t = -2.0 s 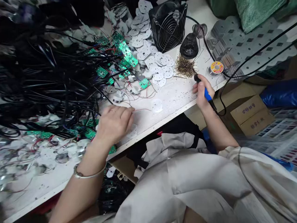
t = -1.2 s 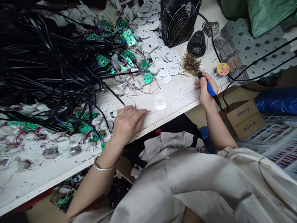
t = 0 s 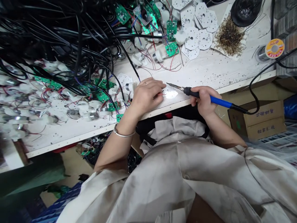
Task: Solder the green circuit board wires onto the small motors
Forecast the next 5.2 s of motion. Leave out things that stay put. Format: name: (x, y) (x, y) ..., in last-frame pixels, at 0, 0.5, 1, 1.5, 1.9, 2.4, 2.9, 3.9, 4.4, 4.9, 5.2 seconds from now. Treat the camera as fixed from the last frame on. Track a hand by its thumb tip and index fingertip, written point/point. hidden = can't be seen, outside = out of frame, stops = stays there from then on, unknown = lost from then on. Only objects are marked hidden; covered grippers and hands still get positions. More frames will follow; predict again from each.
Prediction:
blue soldering iron: (204, 97) (203, 98) (205, 99) (199, 99) (204, 98) (182, 97) (180, 99) (199, 101) (200, 99) (201, 99) (193, 95)
right hand: (202, 90)/(191, 90) (201, 91)/(190, 94) (205, 91)/(193, 94) (194, 92)/(183, 95) (202, 90)/(190, 93) (174, 99)/(171, 88) (174, 99)/(172, 90) (194, 92)/(186, 95) (195, 90)/(186, 94) (197, 90)/(187, 95) (186, 98)/(186, 88)

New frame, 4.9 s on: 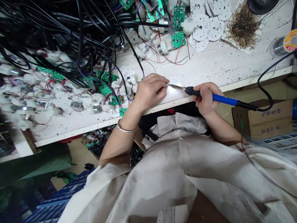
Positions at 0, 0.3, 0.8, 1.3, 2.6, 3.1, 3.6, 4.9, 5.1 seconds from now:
blue soldering iron: (207, 95) (198, 91) (206, 88) (264, 76) (213, 97) (211, 95) (213, 95) (193, 94) (193, 95)
left hand: (165, 87)/(167, 89) (165, 88)/(167, 90) (180, 62)/(179, 65) (162, 59)/(161, 62) (168, 86)/(169, 89) (168, 86)/(169, 89) (168, 85)/(169, 88) (170, 89)/(170, 90) (171, 88)/(169, 89)
right hand: (203, 85)/(192, 90) (191, 94)/(192, 82) (198, 92)/(205, 78) (275, 61)/(261, 59) (208, 87)/(200, 91) (205, 86)/(197, 89) (210, 86)/(200, 89) (185, 97)/(182, 89) (185, 96)/(183, 89)

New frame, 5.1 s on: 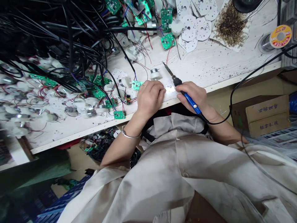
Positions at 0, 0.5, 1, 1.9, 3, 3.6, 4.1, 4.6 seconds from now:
blue soldering iron: (185, 94) (208, 94) (203, 96) (207, 93) (190, 77) (192, 77) (199, 78) (184, 84)
white round LED plate: (170, 89) (159, 95) stops
white round LED plate: hidden hidden hidden hidden (179, 71) (180, 72) (186, 73) (173, 82)
green circuit board with wires: (168, 42) (168, 42) (168, 42) (168, 42) (167, 41) (159, 60) hidden hidden
green circuit board with black cable: (167, 18) (167, 18) (167, 18) (167, 18) (167, 18) hidden hidden (164, 54)
left hand: (164, 89)/(162, 90) (163, 90)/(163, 92) (163, 90)/(163, 92) (156, 90)/(157, 92) (153, 45)/(153, 45) (152, 76)/(152, 65) (176, 68)/(174, 71) (122, 65)/(126, 66)
right hand: (177, 96)/(174, 89) (202, 86)/(193, 89) (196, 88)/(188, 92) (203, 87)/(200, 83) (188, 79)/(180, 70) (186, 81)/(181, 69) (185, 82)/(188, 70) (180, 88)/(174, 79)

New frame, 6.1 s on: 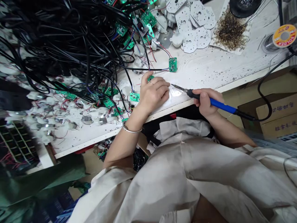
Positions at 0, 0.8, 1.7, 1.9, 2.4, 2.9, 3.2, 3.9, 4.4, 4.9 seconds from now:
blue soldering iron: (207, 100) (203, 100) (183, 96) (183, 96) (181, 95) (262, 73) (259, 70) (257, 73) (195, 91) (213, 99)
white round LED plate: (176, 90) (176, 90) (167, 97) (165, 99) stops
white round LED plate: hidden hidden (175, 93) (174, 92) (174, 91) (188, 85) (188, 85) (188, 85) (181, 90) (181, 88)
left hand: (168, 90)/(168, 93) (168, 89)/(167, 92) (163, 91)/(163, 91) (130, 88)/(131, 86) (149, 83)/(143, 85) (149, 85)/(149, 84) (158, 95)/(163, 93) (171, 87)/(171, 88) (175, 89)/(176, 92) (172, 90)/(174, 93)
right hand: (201, 94)/(191, 91) (195, 93)/(186, 95) (177, 98)/(173, 89) (178, 98)/(174, 89) (176, 95)/(173, 88) (266, 56)/(254, 54) (264, 51)/(250, 52) (255, 59)/(248, 54) (189, 93)/(187, 84) (207, 91)/(197, 93)

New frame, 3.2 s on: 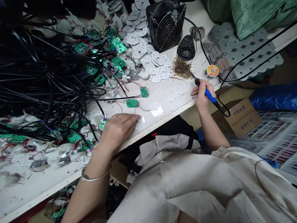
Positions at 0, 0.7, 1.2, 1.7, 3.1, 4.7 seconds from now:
blue soldering iron: (206, 92) (205, 94) (165, 113) (181, 117) (175, 113) hidden
left hand: (134, 120)/(139, 117) (145, 111)/(146, 112) (150, 113)/(151, 114) (148, 114)/(150, 116) (148, 112)/(150, 115) (12, 156)/(21, 152)
right hand: (203, 81)/(198, 81) (199, 86)/(196, 82) (161, 114)/(158, 108) (174, 111)/(168, 113) (170, 114)/(166, 107) unknown

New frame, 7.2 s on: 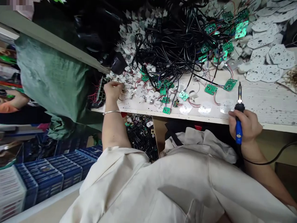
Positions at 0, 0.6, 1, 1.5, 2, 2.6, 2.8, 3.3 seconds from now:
blue soldering iron: (239, 119) (237, 118) (237, 118) (237, 118) (235, 118) (266, 125) (272, 127) (266, 127)
small white and silver motor: hidden (166, 55) (197, 84) hidden hidden hidden hidden hidden
right hand: (229, 117)/(231, 111) (229, 115)/(231, 109) (229, 116)/(230, 108) (229, 115)/(230, 107) (228, 115)/(227, 107) (261, 118)/(254, 111) (274, 116)/(255, 117) (263, 116)/(247, 117)

